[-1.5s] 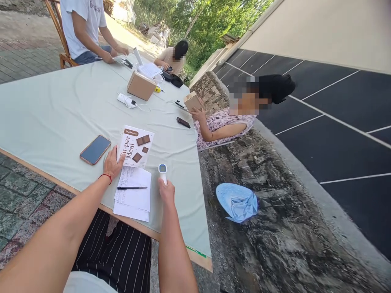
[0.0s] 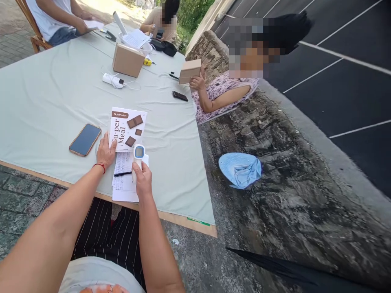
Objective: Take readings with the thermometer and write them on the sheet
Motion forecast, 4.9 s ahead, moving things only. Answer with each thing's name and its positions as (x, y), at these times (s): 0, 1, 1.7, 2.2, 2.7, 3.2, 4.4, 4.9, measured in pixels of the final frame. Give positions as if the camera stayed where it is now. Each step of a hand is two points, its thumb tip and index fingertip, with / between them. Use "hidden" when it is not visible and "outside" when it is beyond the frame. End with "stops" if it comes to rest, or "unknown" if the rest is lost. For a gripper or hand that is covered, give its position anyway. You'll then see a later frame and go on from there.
white Super Meal box: (127, 130) (128, 125) (130, 127) (136, 128) stops
white and blue infrared thermometer: (139, 157) (164, 169) (164, 176) stops
black pen: (124, 173) (124, 173) (150, 160) (148, 167) (146, 166) stops
left hand: (116, 141)/(108, 132) (119, 141)/(105, 126) (121, 145)/(105, 128) (126, 154)/(109, 129) stops
right hand: (133, 162)/(132, 162) (148, 171)/(149, 163) (135, 154)/(135, 154) (135, 163)/(136, 164) (133, 164)/(132, 165) stops

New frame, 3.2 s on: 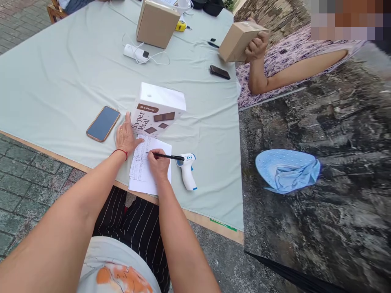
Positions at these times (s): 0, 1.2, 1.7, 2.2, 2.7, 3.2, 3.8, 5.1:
white Super Meal box: (159, 109) (159, 109) (159, 109) (159, 109) (160, 111) (149, 108) (154, 113) (154, 113)
white and blue infrared thermometer: (188, 169) (188, 169) (188, 169) (188, 169) (188, 169) (188, 169) (183, 152) (166, 119)
black pen: (166, 156) (166, 156) (167, 156) (166, 155) (166, 161) (151, 154) (155, 158) (155, 158)
left hand: (143, 140)/(127, 110) (142, 139)/(129, 110) (143, 139)/(129, 110) (144, 138)/(130, 110) (141, 137)/(125, 108) (136, 124)/(126, 112) stops
right hand: (150, 153)/(150, 153) (152, 153)/(151, 153) (152, 153)/(151, 154) (152, 153)/(152, 154) (163, 150)/(163, 144) (157, 150)/(157, 139) (175, 151)/(177, 152) (159, 119)/(159, 126)

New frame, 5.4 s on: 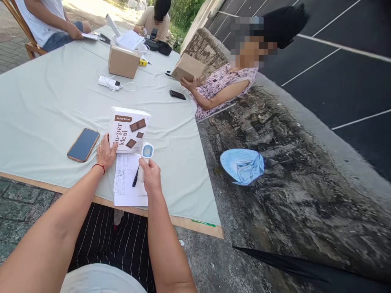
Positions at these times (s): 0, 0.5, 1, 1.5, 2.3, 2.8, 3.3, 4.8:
white and blue infrared thermometer: (145, 157) (159, 172) (160, 169) (161, 176) stops
black pen: (136, 175) (136, 175) (136, 175) (144, 169) (147, 173) stops
left hand: (116, 143)/(108, 133) (112, 141)/(108, 132) (123, 151)/(107, 132) (125, 157)/(110, 134) stops
right hand: (140, 158)/(140, 163) (151, 175)/(151, 174) (150, 170)/(150, 162) (143, 170)/(142, 170) (134, 170)/(132, 170) stops

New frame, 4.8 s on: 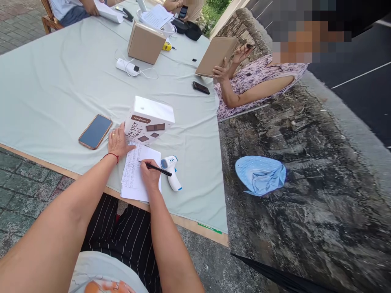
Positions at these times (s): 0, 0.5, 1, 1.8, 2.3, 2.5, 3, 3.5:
white and blue infrared thermometer: (172, 172) (172, 172) (172, 172) (172, 172) (170, 165) (173, 157) (158, 131) (158, 131)
black pen: (156, 168) (156, 168) (158, 169) (149, 172) (146, 169) stops
left hand: (133, 148)/(124, 122) (134, 148)/(124, 122) (133, 147)/(124, 123) (137, 141)/(123, 120) (128, 131)/(123, 125) stops
right hand: (144, 163)/(142, 164) (144, 163)/(142, 164) (145, 163)/(143, 164) (151, 162)/(146, 154) (164, 169)/(171, 167) (166, 158)/(165, 160) (153, 133)/(153, 137) (152, 133)/(152, 135)

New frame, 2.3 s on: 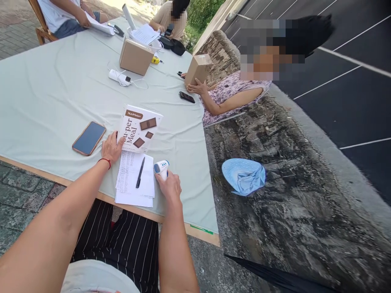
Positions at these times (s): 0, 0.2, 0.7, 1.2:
white and blue infrared thermometer: (162, 170) (165, 162) (150, 138) (150, 138)
right hand: (157, 174)/(164, 172) (158, 163)/(158, 165) (145, 140)/(146, 143) (145, 140)/(145, 142)

